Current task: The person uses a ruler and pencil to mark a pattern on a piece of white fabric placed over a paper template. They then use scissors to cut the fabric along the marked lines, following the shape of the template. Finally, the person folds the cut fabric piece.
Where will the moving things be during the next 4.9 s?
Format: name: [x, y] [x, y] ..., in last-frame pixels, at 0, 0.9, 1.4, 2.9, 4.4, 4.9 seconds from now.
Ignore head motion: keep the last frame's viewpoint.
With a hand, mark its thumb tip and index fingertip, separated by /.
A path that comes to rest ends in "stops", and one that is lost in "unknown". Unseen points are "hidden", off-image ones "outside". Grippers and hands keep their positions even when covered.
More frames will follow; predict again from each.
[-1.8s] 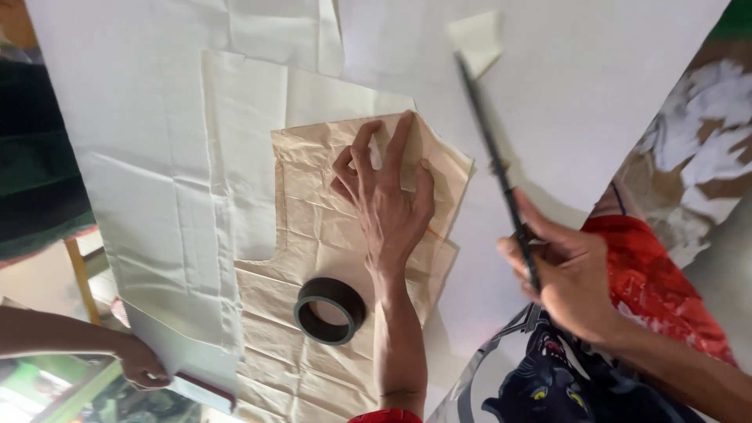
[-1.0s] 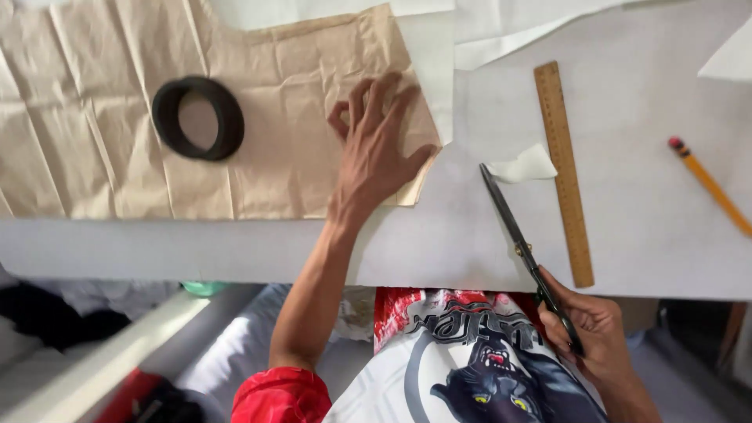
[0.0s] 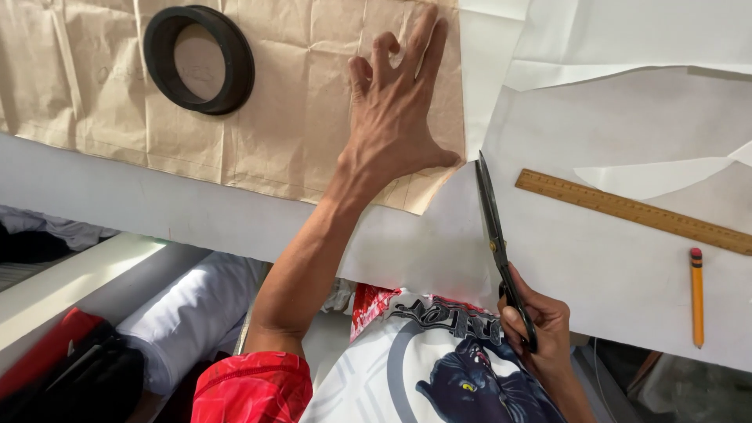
black tailor's scissors: [498, 249] [492, 241] [492, 241] [487, 215] [489, 178] [489, 165]
left hand: [455, 165]/[440, 23] [451, 163]/[439, 22] [452, 163]/[442, 28] [459, 164]/[441, 30] [449, 161]/[443, 21] [442, 152]/[443, 19]
right hand: [504, 312]/[511, 265] [481, 302]/[502, 261] [480, 302]/[504, 260] [472, 278]/[497, 235] [473, 247]/[499, 202] [476, 232]/[501, 188]

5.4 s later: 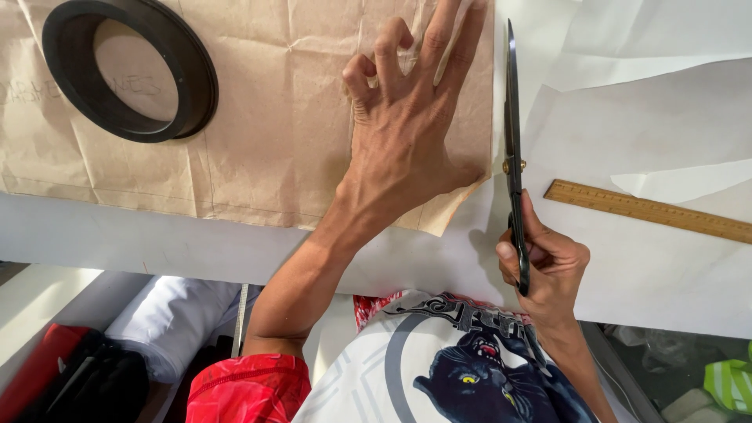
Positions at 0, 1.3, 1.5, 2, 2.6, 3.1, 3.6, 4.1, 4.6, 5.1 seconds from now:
black tailor's scissors: [515, 166] [516, 136] [516, 136] [515, 126] [507, 124] [510, 124] [540, 129] [561, 49] [577, 66] [661, 12]
left hand: [461, 167]/[472, 12] [464, 164]/[472, 9] [444, 150]/[472, 7] [439, 150]/[473, 9] [474, 188]/[464, 10] [422, 35]/[472, 7] [447, 51]/[472, 27] [452, 63]/[478, 13] [442, 71]/[463, 13] [440, 63]/[465, 16]
right hand: [497, 248]/[525, 193] [501, 224]/[527, 167] [502, 223]/[526, 168] [500, 215]/[525, 161] [495, 214]/[519, 151] [512, 199]/[521, 138] [563, 179]/[553, 133] [603, 103]/[573, 62] [637, 126]/[599, 80] outside/[710, 18]

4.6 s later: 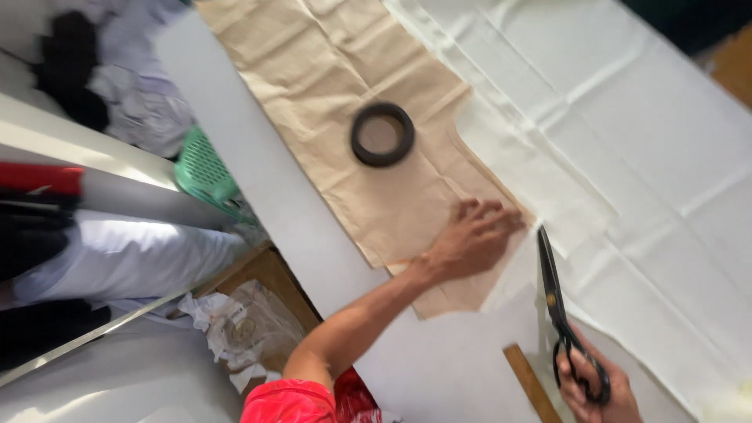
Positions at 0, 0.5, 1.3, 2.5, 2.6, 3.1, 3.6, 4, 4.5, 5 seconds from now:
black tailor's scissors: [555, 303] [602, 300] [622, 293] [612, 295] [613, 294] [607, 288] [605, 284] [601, 278] [597, 275] [594, 272]
left hand: [503, 236]/[526, 224] [506, 232]/[528, 222] [510, 221]/[527, 213] [510, 228]/[522, 209] [510, 233]/[518, 206] [509, 236]/[518, 204] [509, 232]/[505, 200] stops
right hand: [574, 357]/[562, 322] [653, 357]/[622, 319] [677, 351]/[647, 302] [661, 357]/[636, 306] [660, 355]/[637, 304] [653, 348]/[629, 296] [652, 345]/[626, 292] [649, 336]/[622, 286] [644, 335]/[617, 283] [640, 330]/[614, 282]

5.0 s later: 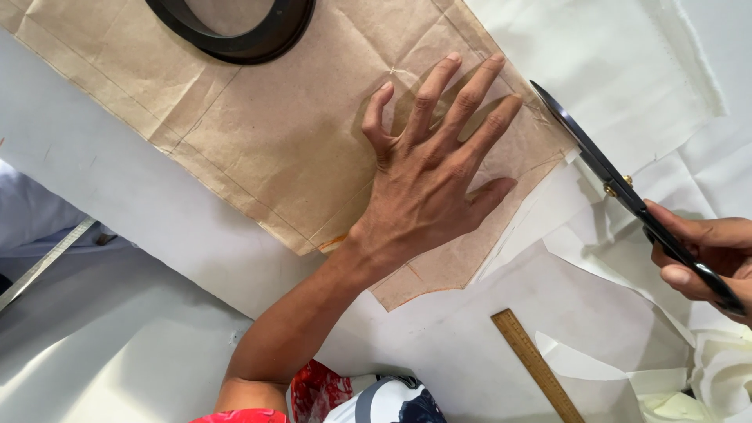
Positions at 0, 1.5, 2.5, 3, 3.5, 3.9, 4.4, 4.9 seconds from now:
black tailor's scissors: [619, 187] [609, 165] hidden hidden [450, 388] [424, 375] [403, 374] [396, 391]
left hand: [504, 170]/[510, 106] [505, 176]/[508, 104] [512, 189]/[522, 104] [512, 165]/[521, 89] [348, 355]/[349, 363] [344, 341]/[345, 338] [426, 315]/[420, 245] [424, 295]/[427, 271]
right hand: [667, 276]/[647, 203] [661, 259]/[638, 185] unknown

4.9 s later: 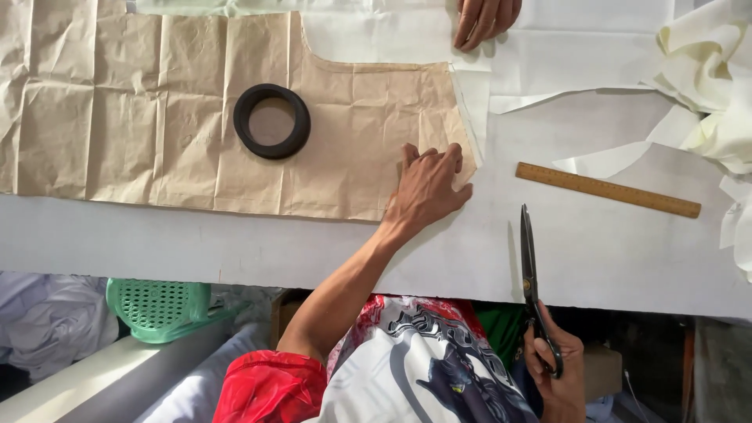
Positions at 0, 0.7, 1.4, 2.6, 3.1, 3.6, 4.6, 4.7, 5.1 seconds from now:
black tailor's scissors: [530, 288] [522, 275] [431, 291] [442, 277] [480, 256] [515, 94] [508, 68] [507, 70] [493, 70]
brown paper template: [223, 118] [185, 125] [260, 168] stops
left hand: [465, 188]/[452, 172] [240, 170]/[239, 161] [172, 133]/[161, 138] [235, 140]/[227, 138] [343, 149]/[341, 138] [415, 105]/[399, 85] [405, 101]/[390, 83] stops
right hand: [536, 340]/[545, 299] [538, 329]/[538, 287] [426, 346]/[442, 306] [438, 332]/[454, 292] [479, 313]/[491, 273] [560, 126]/[538, 98] [578, 59]/[527, 58] [575, 61]/[525, 60] [559, 67]/[509, 62]

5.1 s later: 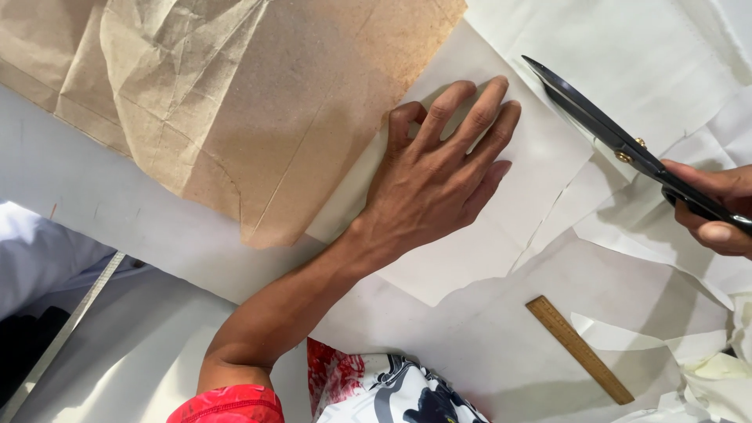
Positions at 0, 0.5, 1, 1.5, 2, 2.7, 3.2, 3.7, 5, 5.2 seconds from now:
black tailor's scissors: [631, 149] [627, 152] [627, 150] [626, 150] [632, 150] [637, 337] [639, 199] [645, 161] [633, 147] [632, 147]
left hand: [493, 153]/[507, 108] [495, 152]/[506, 108] [497, 155]/[507, 108] [495, 150]/[507, 108] [495, 150]/[506, 109] [496, 161]/[504, 114] [493, 167]/[500, 109] [487, 150]/[491, 108] stops
right hand: [704, 234]/[659, 160] [688, 239]/[652, 167] [683, 240]/[656, 166] [681, 243]/[657, 166] [691, 242]/[663, 164] [632, 419]/[653, 362] [677, 294]/[668, 219] [711, 250]/[673, 172] [690, 241]/[661, 161] [690, 240]/[664, 160]

